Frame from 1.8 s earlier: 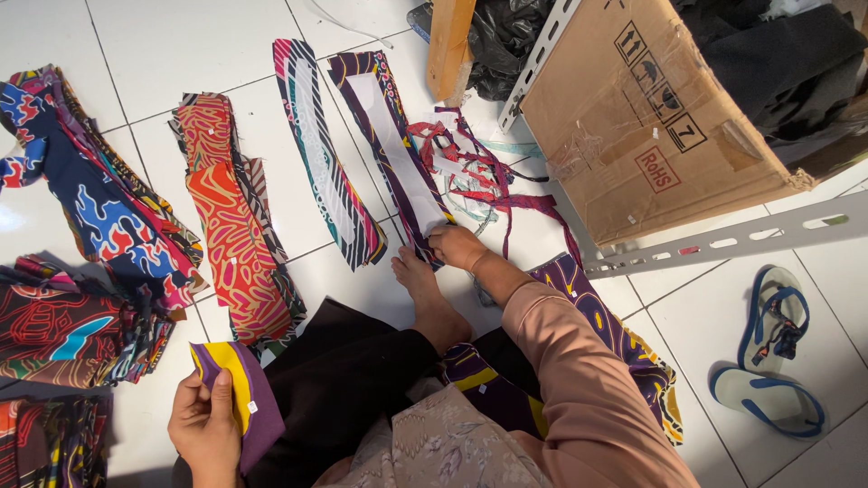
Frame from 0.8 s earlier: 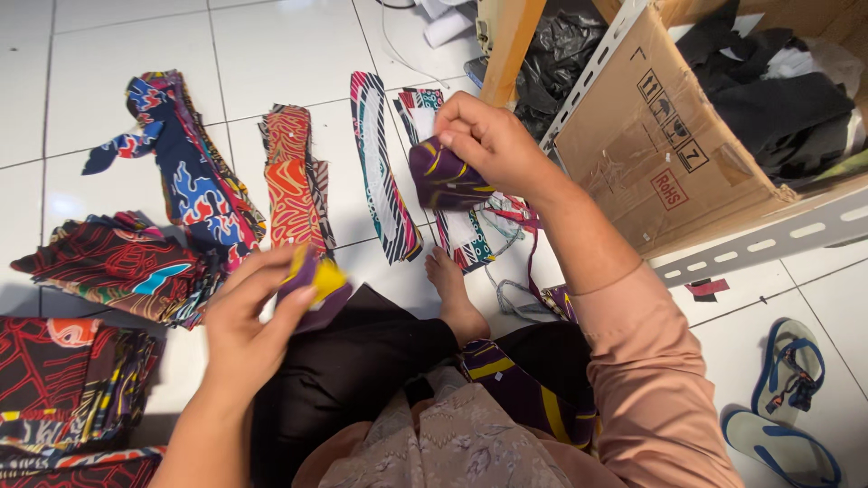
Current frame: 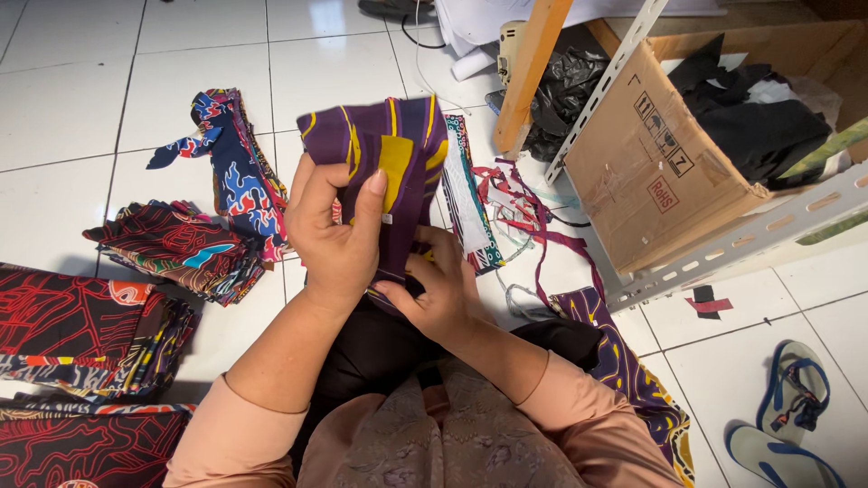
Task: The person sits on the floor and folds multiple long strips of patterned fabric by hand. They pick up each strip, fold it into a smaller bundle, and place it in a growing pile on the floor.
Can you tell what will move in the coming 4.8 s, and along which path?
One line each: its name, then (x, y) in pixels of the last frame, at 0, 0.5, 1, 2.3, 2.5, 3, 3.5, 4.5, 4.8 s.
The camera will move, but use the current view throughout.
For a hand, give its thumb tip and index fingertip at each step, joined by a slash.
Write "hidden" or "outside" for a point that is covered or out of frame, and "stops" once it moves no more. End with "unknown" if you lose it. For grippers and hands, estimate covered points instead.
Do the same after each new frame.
purple strip with yellow bar and round motif: (384, 210) (379, 211) (216, 358) (337, 380) stops
purple strip with white interfacing: (425, 152) (432, 157) (124, 301) hidden hidden hidden hidden hidden hidden
purple strip with yellow diagonal bands: (507, 362) (507, 362) hidden (546, 409) (540, 400) (561, 370) (567, 380) stops
left hand: (380, 176)/(369, 179) (350, 169)/(336, 176) (73, 347)/(24, 348) (471, 369)/(464, 361) (470, 358)/(465, 347) (471, 355)/(464, 323) (472, 360)/(464, 325) (476, 361)/(467, 324) (477, 366)/(471, 325)
right hand: (388, 288)/(401, 254) (423, 255)/(420, 237) (389, 375)/(391, 364) (614, 430)/(628, 400) (592, 385)/(596, 364) (481, 348)/(484, 338) (484, 356)/(483, 353) stops

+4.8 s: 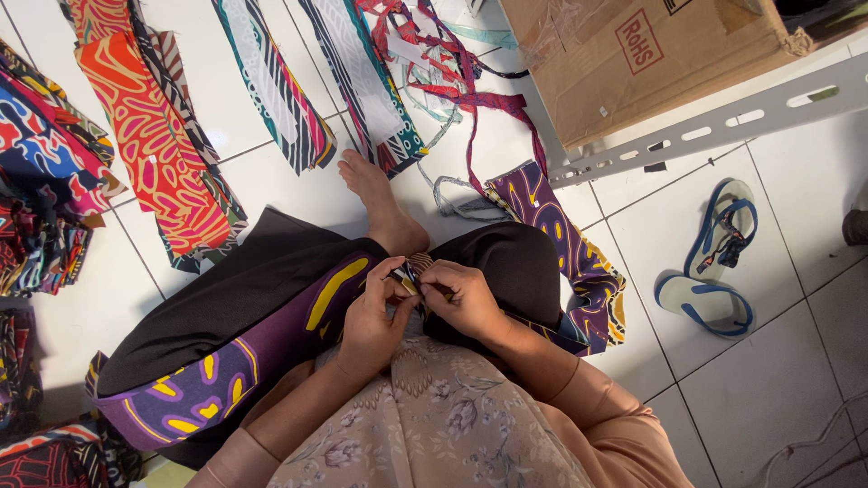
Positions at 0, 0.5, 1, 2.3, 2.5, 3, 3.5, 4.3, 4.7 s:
purple strip with yellow diagonal bands: (526, 327) (535, 331) (617, 305) (518, 342) stops
purple strip with yellow swirls: (567, 247) (567, 247) (567, 247) (567, 247) (567, 247) (567, 247) (585, 245) (594, 267) (608, 278)
navy and white striped strip: hidden hidden (474, 316) (525, 321) (513, 331) (539, 328) (549, 311) stops
left hand: (415, 299)/(399, 256) (418, 298)/(409, 279) (380, 289)/(365, 261) (464, 338)/(470, 329) (459, 343)/(463, 335) (448, 330)/(455, 319) (434, 321)/(438, 312) (435, 315)/(439, 304) (472, 259)/(470, 233)
right hand: (424, 288)/(422, 286) (428, 291)/(426, 288) (703, 286)/(696, 267) (604, 367)/(609, 339) (552, 368)/(555, 335) (605, 334)/(607, 330) (507, 190)/(510, 186) (531, 204)/(529, 200) (551, 214)/(552, 211)

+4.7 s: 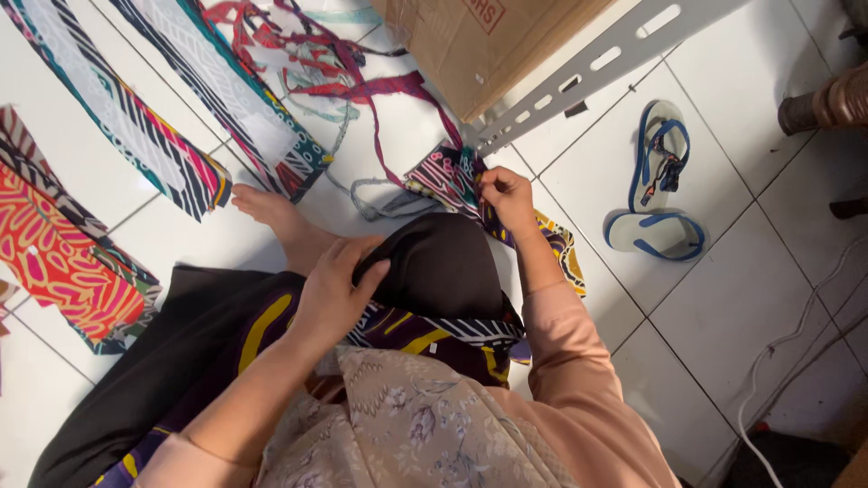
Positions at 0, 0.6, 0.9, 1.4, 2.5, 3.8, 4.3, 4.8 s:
purple strip with yellow diagonal bands: (434, 343) (434, 343) (434, 343) (434, 343) (434, 343) hidden (323, 39) (106, 203)
purple strip with yellow swirls: (549, 241) (691, 295) (485, 312) (462, 307) (786, 240) hidden hidden outside
left hand: (388, 272)/(380, 246) (393, 326)/(384, 301) (393, 316)/(377, 303) (376, 312)/(372, 303) (406, 339)/(411, 325) (393, 193)/(277, 118) (333, 227)/(304, 210) (147, 343)/(108, 261)
right hand: (486, 191)/(485, 188) (792, 283)/(773, 251) (420, 280)/(408, 248) (453, 263)/(461, 247) (774, 223)/(785, 206) unknown

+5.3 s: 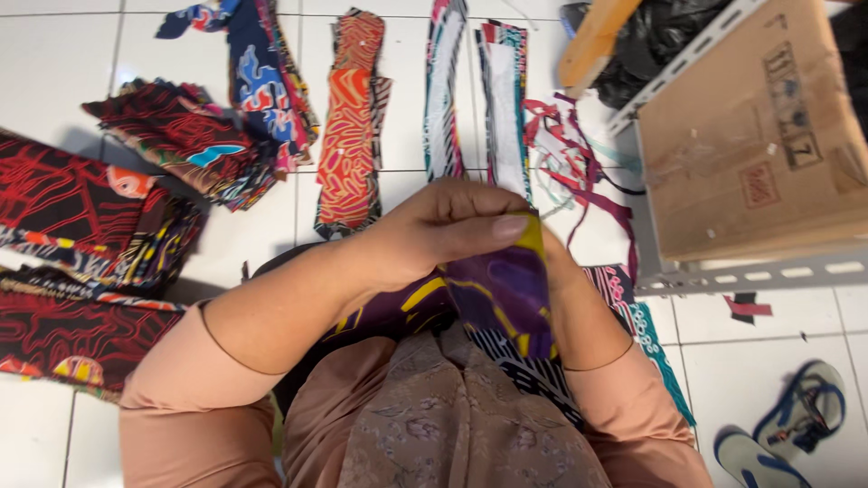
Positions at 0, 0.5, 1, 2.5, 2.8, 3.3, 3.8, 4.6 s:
purple strip with yellow bar and round motif: (387, 305) hidden hidden (379, 20) (382, 96) (380, 104) (378, 95) (371, 101)
purple strip with yellow diagonal bands: (505, 285) (367, 317) (348, 318) (370, 137) (370, 175) (370, 180) (387, 178) (379, 180)
purple strip with yellow swirls: (463, 311) (371, 337) (341, 292) hidden hidden hidden hidden hidden
left hand: (516, 227)/(538, 248) (299, 316)/(294, 300) (289, 326)/(269, 286) (359, 162)/(361, 153) (352, 191)/(354, 188) (352, 184)/(357, 176) (373, 188)/(378, 180) (355, 192)/(367, 195)
right hand: (494, 211)/(451, 211) (418, 313)/(430, 295) (387, 302)/(387, 264) (391, 49)/(416, 15) (439, 150)/(438, 144) (396, 123)/(394, 140) (371, 97)/(368, 94) (366, 106)/(368, 101)

